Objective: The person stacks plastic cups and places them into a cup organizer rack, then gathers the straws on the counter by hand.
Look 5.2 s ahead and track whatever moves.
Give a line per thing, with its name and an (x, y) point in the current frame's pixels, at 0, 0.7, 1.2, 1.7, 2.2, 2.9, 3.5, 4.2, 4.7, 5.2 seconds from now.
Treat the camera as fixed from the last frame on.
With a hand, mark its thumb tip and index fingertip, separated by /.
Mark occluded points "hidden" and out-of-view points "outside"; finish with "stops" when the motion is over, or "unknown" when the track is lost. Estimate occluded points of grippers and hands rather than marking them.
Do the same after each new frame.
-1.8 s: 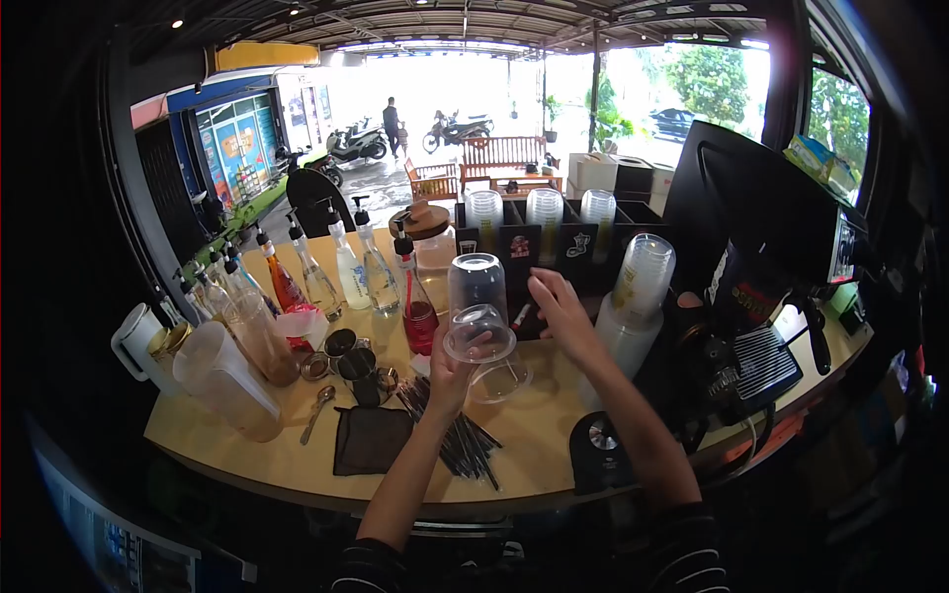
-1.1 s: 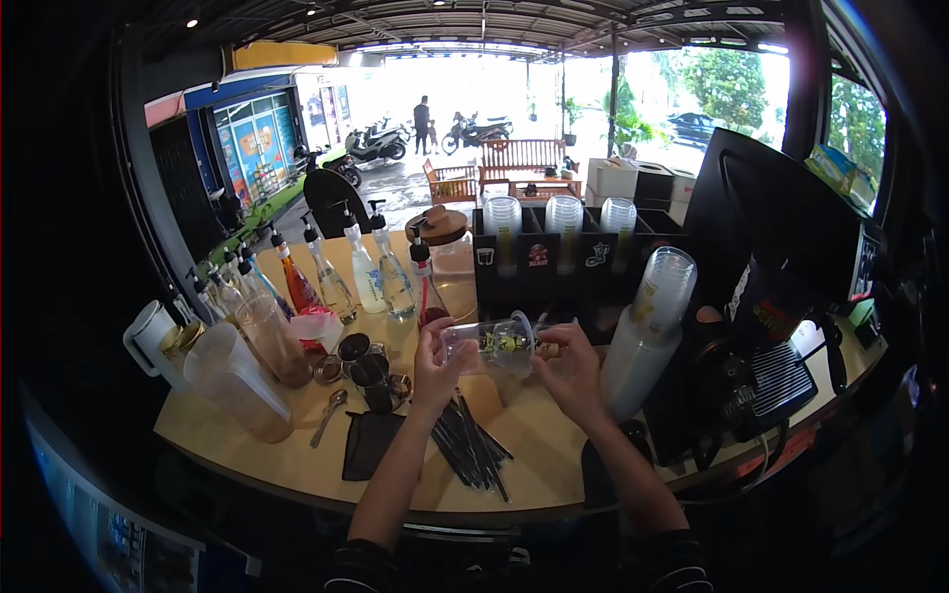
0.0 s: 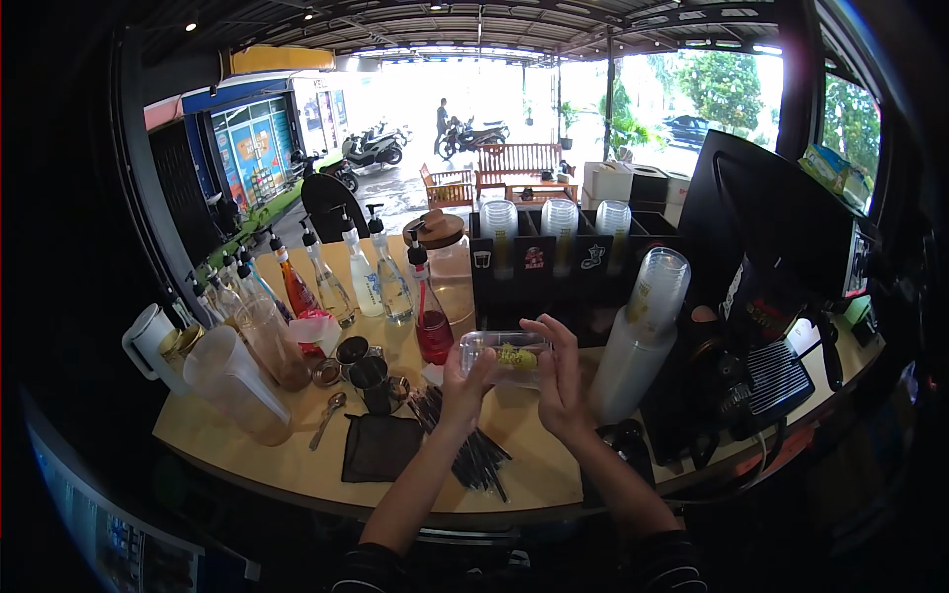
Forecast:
tall stack of clear plastic cups: (641, 332) (641, 332) (641, 332) (641, 332) (641, 332) (641, 332) (594, 327) (468, 327) stops
clear plastic cup with logo: (503, 359) (507, 321) (495, 192) (495, 207) (492, 218) stops
clear plastic cup with logo: hidden hidden hidden hidden hidden hidden hidden (466, 282) (406, 258) (305, 372)
left hand: (492, 352)/(485, 335) (529, 341)/(474, 279) (498, 285)/(477, 235) (497, 296)/(477, 239) (498, 297)/(477, 238) (599, 370)/(577, 305) (601, 360)/(577, 302) (494, 360)/(457, 311) (419, 342)/(365, 282) (283, 379)/(282, 357)
right hand: (542, 353)/(544, 314) (510, 345)/(524, 281) (482, 185)/(497, 145) (479, 200)/(491, 174) (475, 226)/(492, 197) (598, 324)/(611, 308) (621, 372)/(652, 332) (460, 352)/(487, 283) (445, 307)/(458, 221) (366, 383)/(347, 329)

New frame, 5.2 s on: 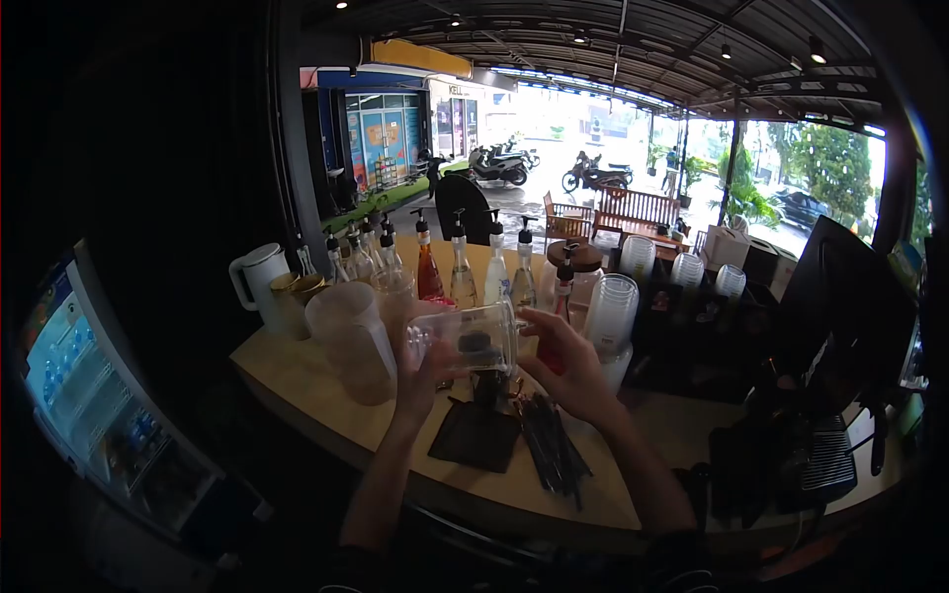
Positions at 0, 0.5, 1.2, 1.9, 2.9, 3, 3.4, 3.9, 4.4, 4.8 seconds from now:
clear plastic cup with logo: (463, 339) (510, 388) (643, 346) (691, 253) (687, 264) stops
clear plastic cup with logo: hidden hidden hidden hidden hidden hidden (612, 315) (610, 316) (609, 316) (617, 292)
left hand: (439, 339)/(433, 322) (494, 404)/(482, 357) (667, 376)/(640, 303) (646, 314)/(648, 282) (637, 307)/(623, 259) (616, 317)/(587, 267) (612, 380)/(587, 320) (609, 377)/(591, 330) stops
right hand: (523, 362)/(522, 311) (565, 379)/(540, 384) (632, 375)/(672, 316) (688, 234)/(698, 215) (677, 257)/(695, 232) (666, 270)/(681, 247) (602, 376)/(635, 307) (593, 369)/(622, 318) (595, 370)/(619, 323) (599, 347)/(630, 297)

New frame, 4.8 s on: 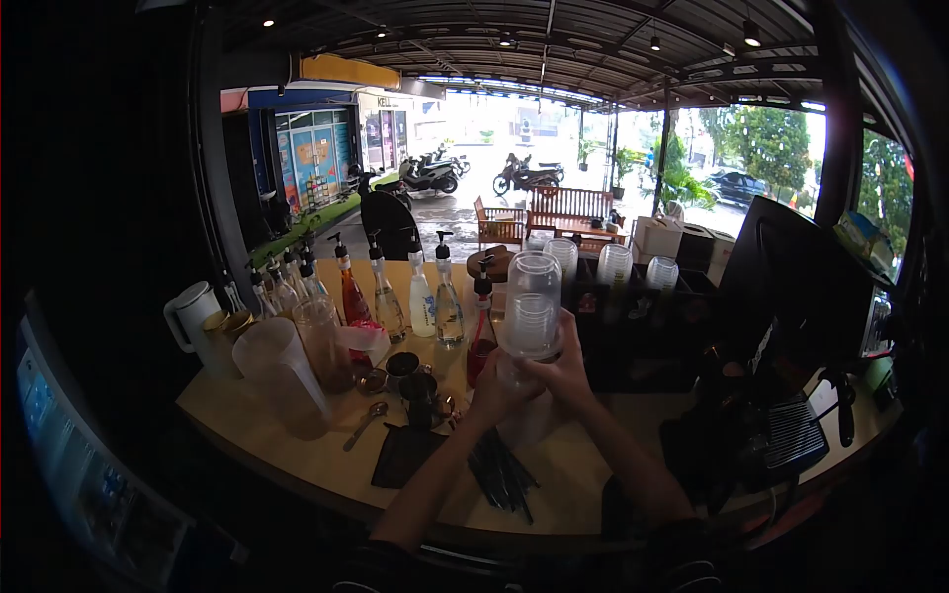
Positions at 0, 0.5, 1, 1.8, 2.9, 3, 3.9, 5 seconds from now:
clear plastic cup with logo: (532, 304) (473, 301) (402, 383) (405, 415) (421, 409) (424, 409) (681, 247) (660, 271)
left hand: (538, 388)/(509, 343) (466, 364)/(417, 309) (403, 420)/(364, 353) (395, 436)/(380, 386) (419, 413)/(408, 382) (436, 421)/(424, 384) (643, 320)/(619, 273) (616, 340)/(605, 282)
right hand: (518, 364)/(548, 307) (504, 347)/(522, 269) (462, 349)/(444, 356) (458, 419)/(441, 404) (471, 435)/(452, 421) (475, 441)/(456, 425) (671, 242)/(694, 209) (645, 260)/(658, 257)

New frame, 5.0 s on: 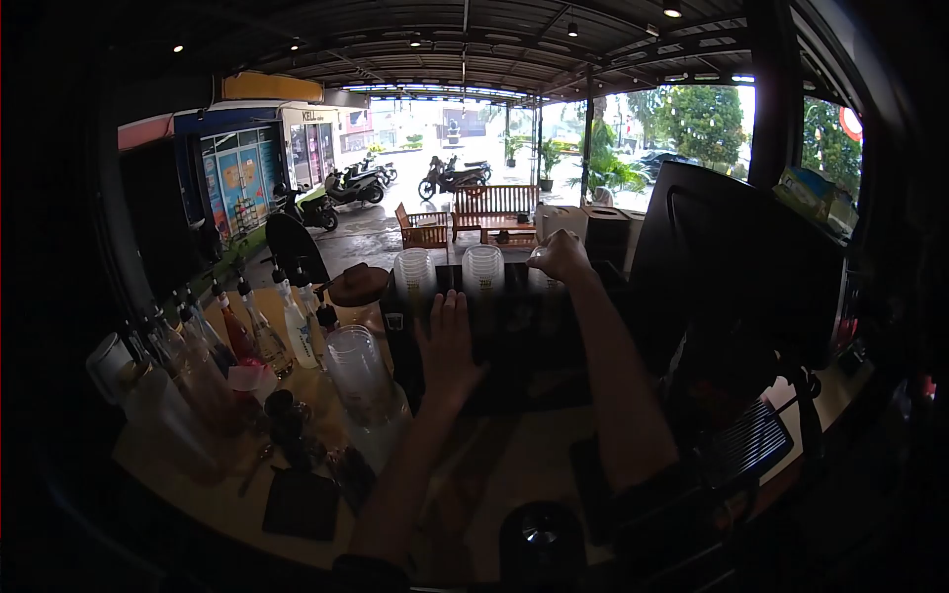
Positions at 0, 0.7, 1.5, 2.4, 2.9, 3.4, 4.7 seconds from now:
clear plastic cup with logo: hidden hidden (369, 368) (184, 398) (153, 436) (169, 442) (196, 438)
left hand: (489, 361)/(459, 294) (397, 429)/(378, 383) (390, 434)/(354, 376) (184, 421)/(168, 379) (141, 448)/(142, 420) (175, 473)/(147, 434) (201, 467)/(183, 414)
right hand: (526, 257)/(544, 251) (445, 257)/(472, 230) (349, 439)/(381, 375) (216, 427)/(215, 358) (187, 454)/(175, 443) (187, 414)/(198, 408) (205, 421)/(210, 420)

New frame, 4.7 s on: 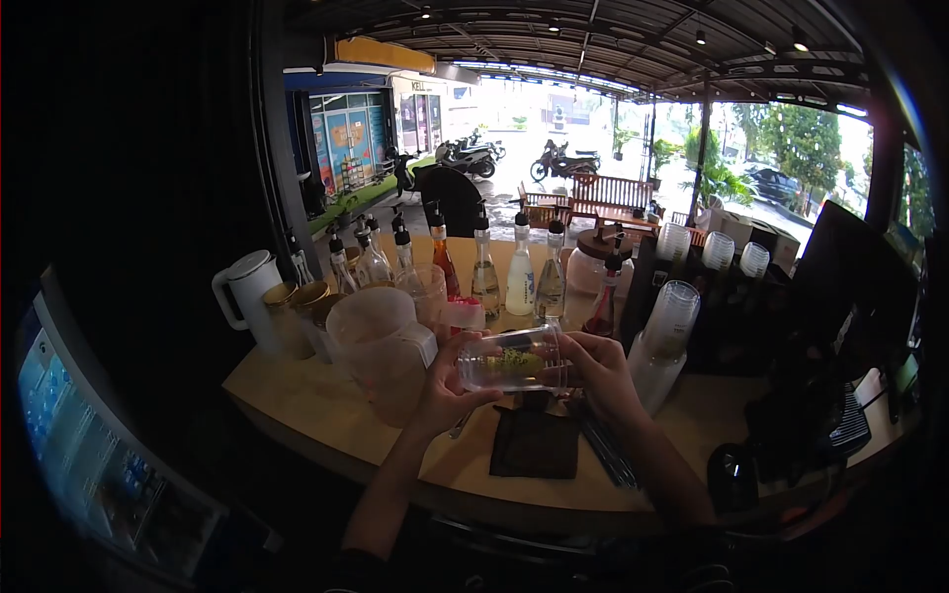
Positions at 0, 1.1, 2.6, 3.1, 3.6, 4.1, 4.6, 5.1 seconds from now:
clear plastic cup with logo: (513, 360) (719, 275) (716, 244) (711, 249) (716, 246) stops
clear plastic cup with logo: hidden hidden hidden hidden hidden (676, 319) (661, 319) (678, 287)
left hand: (500, 396)/(480, 335) (743, 303)/(715, 241) (705, 294)/(707, 263) (700, 299)/(707, 263) (729, 303)/(731, 255) (679, 384)/(644, 314) (666, 381)/(632, 317) (678, 373)/(640, 315)
right hand: (565, 337)/(545, 340) (750, 322)/(753, 299) (714, 237)/(712, 210) (710, 253)/(709, 224) (709, 256)/(722, 213) (689, 372)/(697, 294) (661, 376)/(675, 309) (675, 342)/(684, 283)

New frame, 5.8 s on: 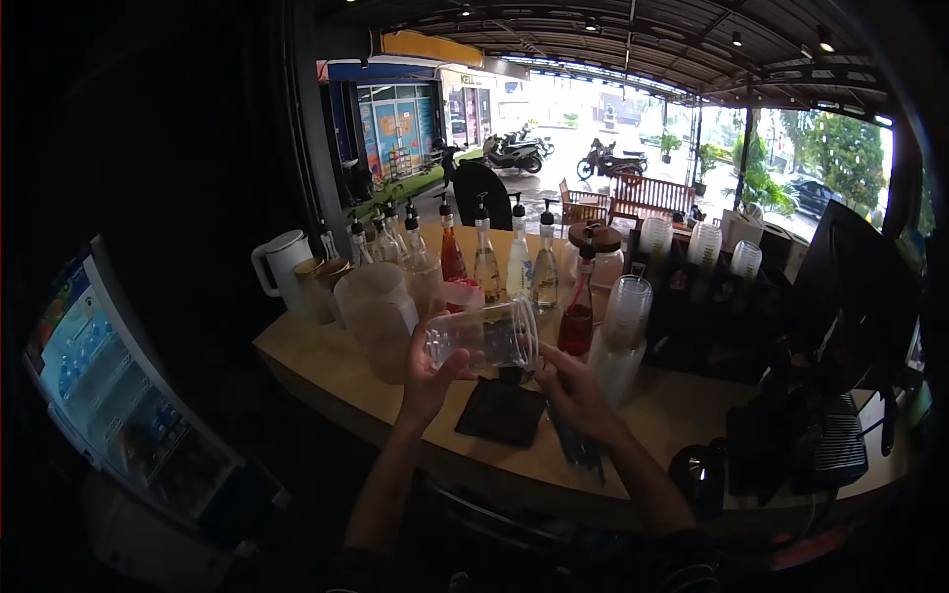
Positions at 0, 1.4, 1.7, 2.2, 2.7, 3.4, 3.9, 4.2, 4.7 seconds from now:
clear plastic cup with logo: (482, 338) (443, 386) (449, 371) (574, 303) (689, 213) (654, 223) (655, 231) stops
left hand: (463, 351)/(445, 313) (431, 392)/(427, 356) (437, 362)/(439, 346) (592, 327)/(561, 278) (666, 262)/(650, 223) (655, 282)/(651, 285) (652, 280)/(648, 284) (654, 277)/(652, 266) (629, 376)/(603, 319)
right hand: (533, 379)/(534, 333) (479, 377)/(469, 381) (480, 395)/(472, 387) (612, 340)/(637, 313) (678, 220)/(703, 176) (646, 226)/(652, 195) (647, 242)/(658, 211) (650, 244)/(671, 206) (618, 363)/(644, 311)

